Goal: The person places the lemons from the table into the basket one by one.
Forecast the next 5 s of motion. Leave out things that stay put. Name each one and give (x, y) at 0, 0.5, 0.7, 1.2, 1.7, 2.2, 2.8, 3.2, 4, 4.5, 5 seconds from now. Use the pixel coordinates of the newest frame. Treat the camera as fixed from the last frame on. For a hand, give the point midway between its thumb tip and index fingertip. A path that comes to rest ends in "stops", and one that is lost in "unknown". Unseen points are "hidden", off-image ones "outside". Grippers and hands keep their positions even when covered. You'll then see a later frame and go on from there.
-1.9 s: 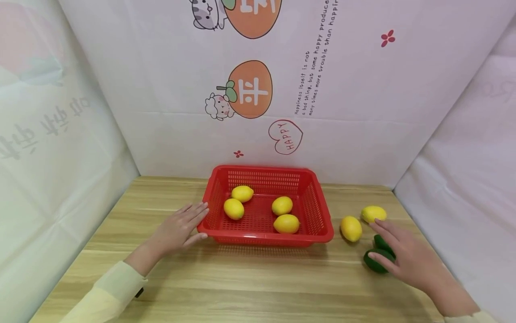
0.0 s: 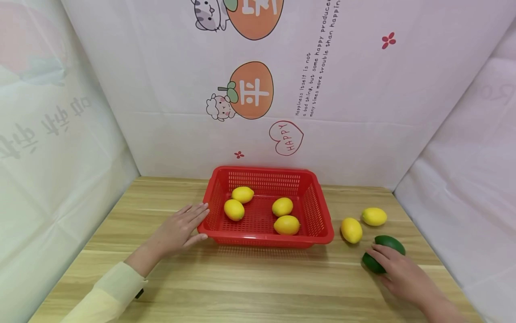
dark green lemon: (377, 261) (377, 261) (376, 261) (376, 261) (375, 254) (373, 243) (367, 233) (361, 227) (345, 220) (330, 217) (313, 213)
right hand: (377, 265) (376, 264) (377, 264) (376, 264) (376, 256) (375, 242) (368, 232) (363, 227) (347, 221) (330, 218) (314, 214)

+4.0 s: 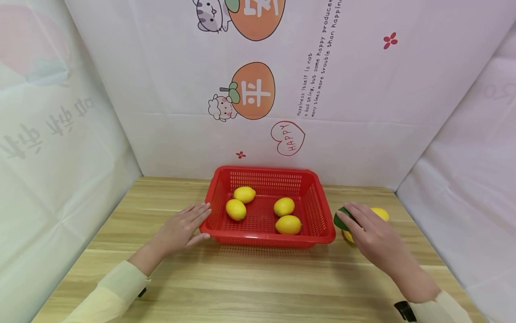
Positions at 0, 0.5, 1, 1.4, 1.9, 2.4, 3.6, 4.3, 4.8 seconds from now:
dark green lemon: (347, 220) (331, 217) (315, 212) (298, 209) (277, 210) (267, 210) (248, 217) stops
right hand: (349, 221) (332, 218) (316, 214) (301, 212) (279, 214) (268, 213) (269, 214) (268, 213) (273, 215)

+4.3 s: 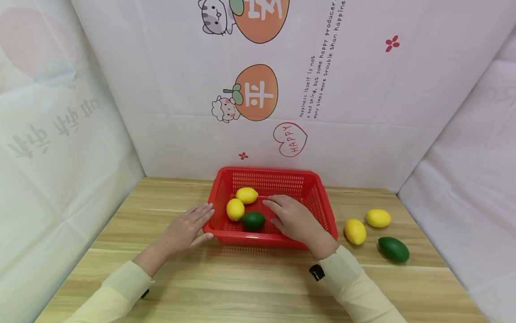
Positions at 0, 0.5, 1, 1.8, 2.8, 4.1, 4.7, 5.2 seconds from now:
right hand: (271, 214) (276, 215) (284, 216) (307, 212) (346, 211) (387, 223) (392, 235) (389, 239)

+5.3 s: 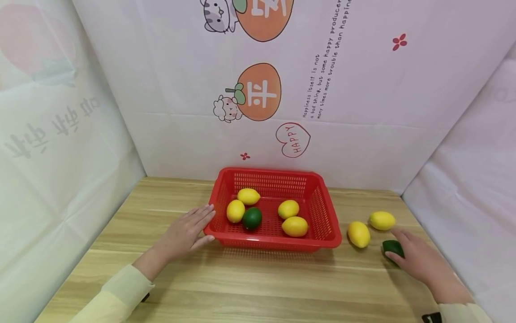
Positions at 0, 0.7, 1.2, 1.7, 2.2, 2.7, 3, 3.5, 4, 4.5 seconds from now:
dark green lemon: (397, 253) (396, 252) (396, 252) (395, 252) (396, 253) (401, 248) (402, 242) (400, 232) (391, 223) (382, 220)
right hand: (394, 243) (392, 245) (391, 247) (391, 248) (394, 249) (399, 244) (400, 239) (399, 229) (390, 219) (382, 216)

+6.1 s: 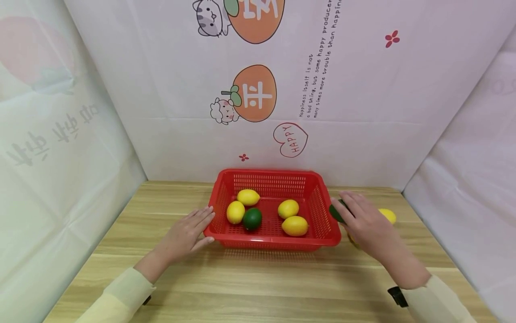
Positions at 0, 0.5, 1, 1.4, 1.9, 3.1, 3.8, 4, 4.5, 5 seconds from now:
dark green lemon: (342, 212) (328, 212) (314, 211) (302, 210) (290, 211) (271, 214) (268, 217) (269, 218) (276, 222) (276, 222)
right hand: (340, 211) (326, 209) (316, 212) (305, 210) (294, 212) (271, 215) stops

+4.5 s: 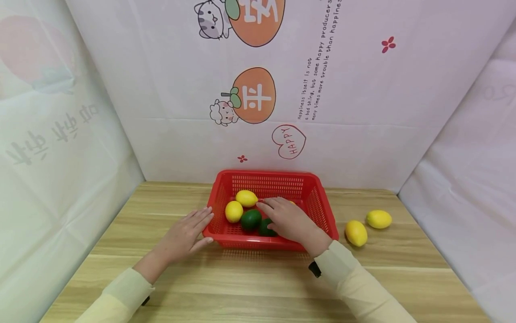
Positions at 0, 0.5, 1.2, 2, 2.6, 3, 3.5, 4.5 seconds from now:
right hand: (267, 218) (267, 218) (273, 216) (291, 213) (307, 211) (317, 210) (332, 209) (353, 214)

